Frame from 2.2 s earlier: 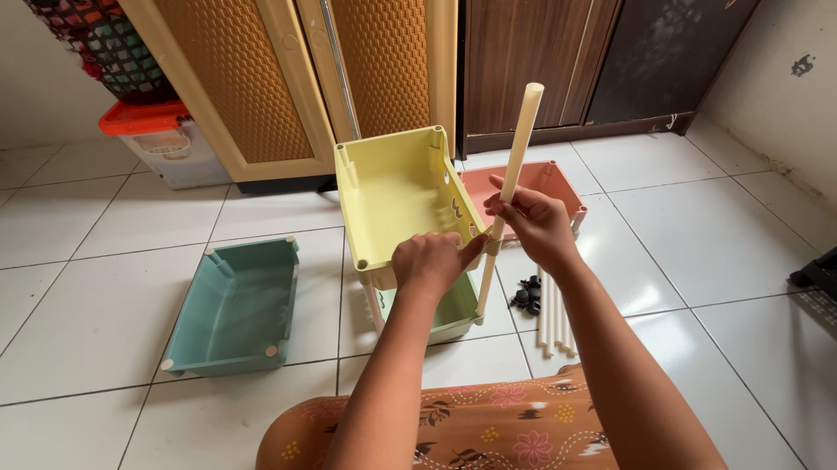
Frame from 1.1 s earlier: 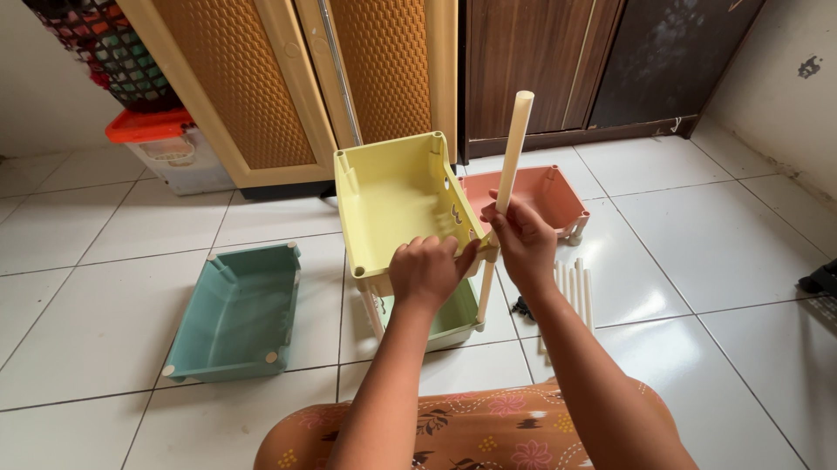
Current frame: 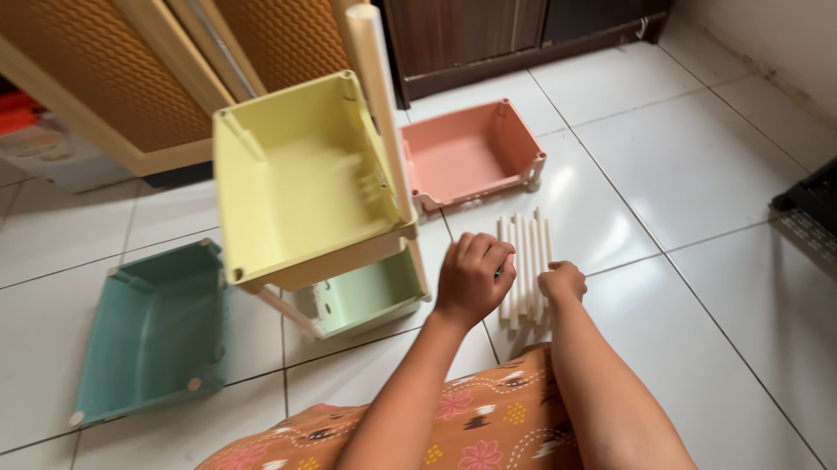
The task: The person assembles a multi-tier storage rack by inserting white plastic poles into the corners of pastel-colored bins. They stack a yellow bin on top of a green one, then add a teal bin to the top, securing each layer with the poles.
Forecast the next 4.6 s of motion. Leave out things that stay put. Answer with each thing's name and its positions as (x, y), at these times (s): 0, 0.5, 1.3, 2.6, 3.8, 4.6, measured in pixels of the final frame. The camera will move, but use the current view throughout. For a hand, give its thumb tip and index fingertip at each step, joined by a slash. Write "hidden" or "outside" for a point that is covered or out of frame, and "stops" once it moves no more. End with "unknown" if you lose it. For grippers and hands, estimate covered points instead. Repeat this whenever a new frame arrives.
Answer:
yellow and green bin rack: (320, 209) (320, 209) (320, 209) (299, 195) stops
white plastic pole: hidden (549, 257) (517, 203) (147, 155) (211, 155) (157, 170)
left hand: (508, 261)/(508, 254) (516, 289)/(515, 280) (489, 276)/(481, 251) (214, 237)/(214, 221) (247, 241)/(234, 230) (197, 197)/(154, 176)
right hand: (549, 280)/(553, 267) (555, 286)/(561, 275) (488, 254)/(498, 231) (250, 258)/(243, 244) (251, 256)/(251, 242) (264, 259)/(254, 252)

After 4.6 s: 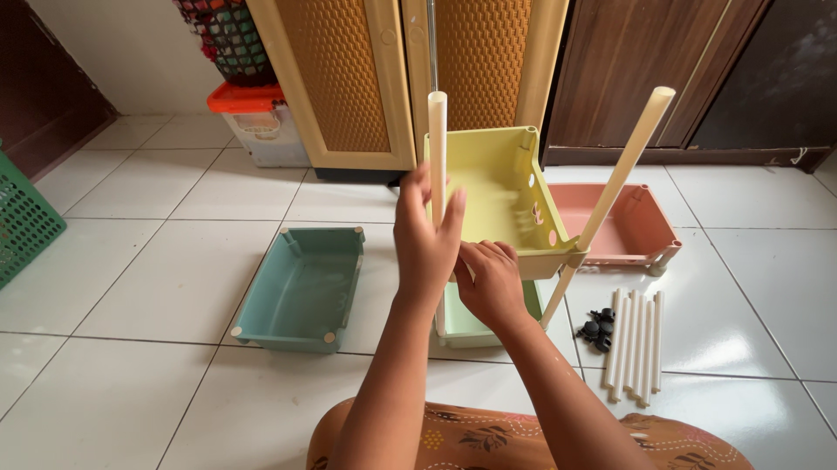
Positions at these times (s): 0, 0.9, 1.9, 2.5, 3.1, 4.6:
left hand: (458, 194)/(431, 171) (457, 160)/(459, 166) (461, 170)/(466, 173) (454, 160)/(454, 171) (459, 160)/(449, 192) (461, 166)/(442, 194)

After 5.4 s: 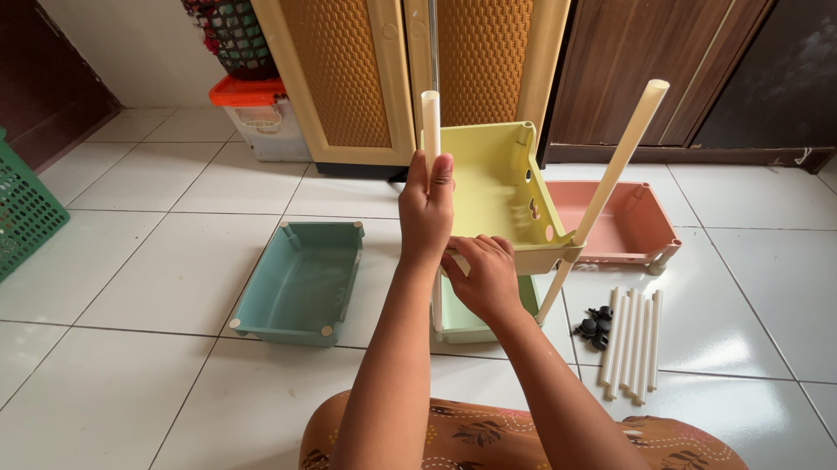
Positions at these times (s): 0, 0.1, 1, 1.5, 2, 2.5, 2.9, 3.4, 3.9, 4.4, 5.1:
yellow and green bin rack: (493, 214) (492, 214) (491, 217) (489, 215) (492, 215) (496, 215) (495, 217) (496, 219) (466, 217) (462, 225) (471, 227)
white plastic pole: (617, 163) (617, 163) (617, 163) (617, 163) (614, 157) (622, 158) (613, 168) (577, 178) (483, 190) (374, 186) (345, 171)
white plastic pole: (433, 164) (432, 166) (434, 171) (429, 167) (429, 169) (430, 168) (421, 163) (372, 93) stops
left hand: (445, 158)/(445, 178) (446, 160)/(445, 175) (454, 160)/(451, 187) (447, 157)/(451, 172) (447, 158)/(452, 168) (452, 154)/(452, 179) (444, 149)/(445, 170) (478, 208)/(467, 189) (501, 250)/(489, 236) (402, 252)/(392, 233) (384, 240)/(349, 219)
right hand: (444, 257)/(446, 244) (443, 258)/(446, 245) (441, 258)/(444, 244) (503, 245)/(517, 219) (599, 146)/(595, 162) (602, 150)/(596, 178) (595, 159)/(589, 182) (560, 172)/(553, 182) (481, 225)/(482, 212) (483, 250)/(498, 217) (493, 259)/(499, 232)

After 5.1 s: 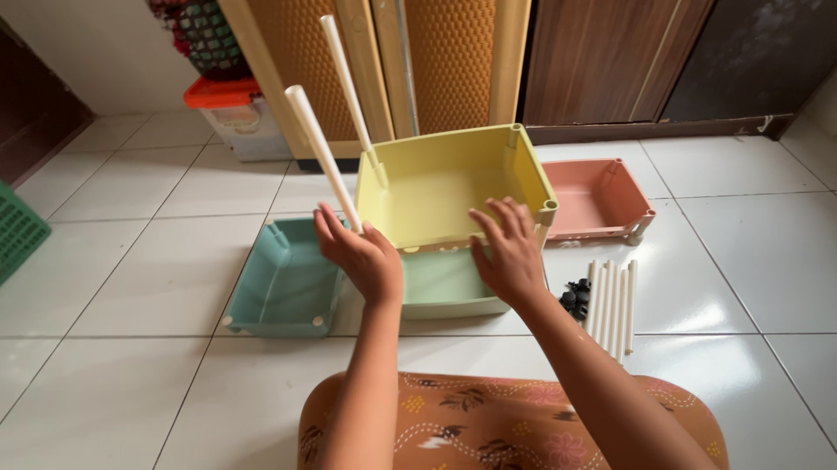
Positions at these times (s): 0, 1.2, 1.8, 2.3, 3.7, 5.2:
yellow and green bin rack: (451, 209) (482, 207) (482, 207) (461, 214) (444, 221) (444, 220)
white plastic pole: hidden (641, 308) (671, 254) (665, 131) (580, 129) (587, 135)
left hand: (369, 227)/(333, 208) (616, 320)/(624, 310) (641, 269)/(655, 249) (555, 227)/(546, 211) (548, 236)/(538, 219) (548, 234)/(537, 219)
right hand: (474, 238)/(478, 212) (642, 327)/(659, 322) (647, 280)/(657, 274) (594, 198)/(604, 171) (555, 207)/(556, 182) (553, 211)/(553, 192)

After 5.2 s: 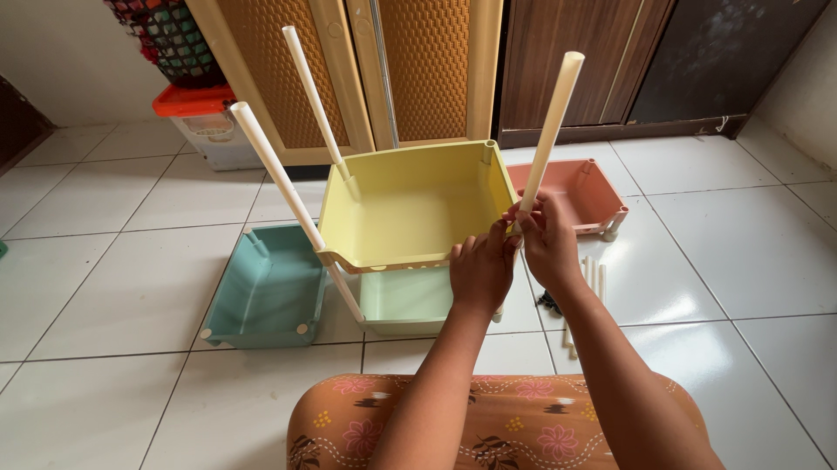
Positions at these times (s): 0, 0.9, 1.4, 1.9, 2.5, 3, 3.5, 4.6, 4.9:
yellow and green bin rack: (416, 226) (416, 224) (415, 225) (416, 226) (411, 224) (416, 224) (425, 217) (478, 203) (470, 201)
white plastic pole: (548, 141) (529, 138) (547, 141) (546, 144) (540, 137) (554, 139) (556, 144) (455, 139) (415, 142)
left hand: (516, 236)/(506, 222) (516, 237)/(505, 224) (517, 237)/(506, 222) (516, 238)/(503, 223) (571, 145)/(539, 118) (580, 116)/(571, 153) (578, 124)/(571, 159) (484, 115)/(469, 152) (444, 108)/(439, 149)
right hand: (520, 214)/(519, 196) (516, 214)/(516, 195) (520, 215)/(519, 196) (519, 217)/(518, 199) (511, 226)/(521, 212) (511, 231)/(523, 217) (515, 236)/(523, 221) (445, 223)/(451, 198) (421, 228)/(426, 201)

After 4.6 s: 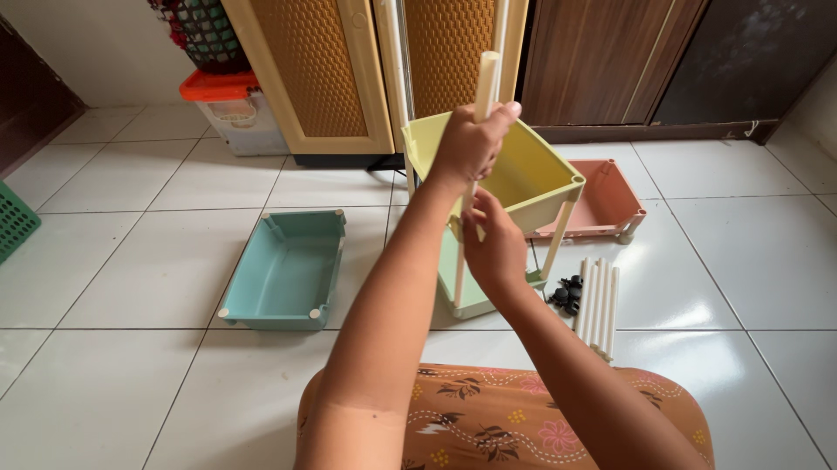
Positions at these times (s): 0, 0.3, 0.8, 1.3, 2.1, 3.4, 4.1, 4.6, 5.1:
yellow and green bin rack: (500, 196) (492, 193) (480, 192) stops
white plastic pole: (480, 131) (440, 132) (414, 146) (418, 147) (403, 146) (400, 145) (408, 145) (400, 149) (412, 147)
left hand: (510, 107)/(493, 144) (470, 99)/(463, 140) (433, 111)/(434, 146) (432, 117)/(440, 141) (419, 111)/(422, 141) (418, 114)/(420, 143) (427, 113)/(429, 144) (420, 119)/(423, 148) (431, 117)/(436, 137)
right hand: (465, 216)/(472, 190) (440, 219)/(447, 192) (428, 240)/(440, 231) stops

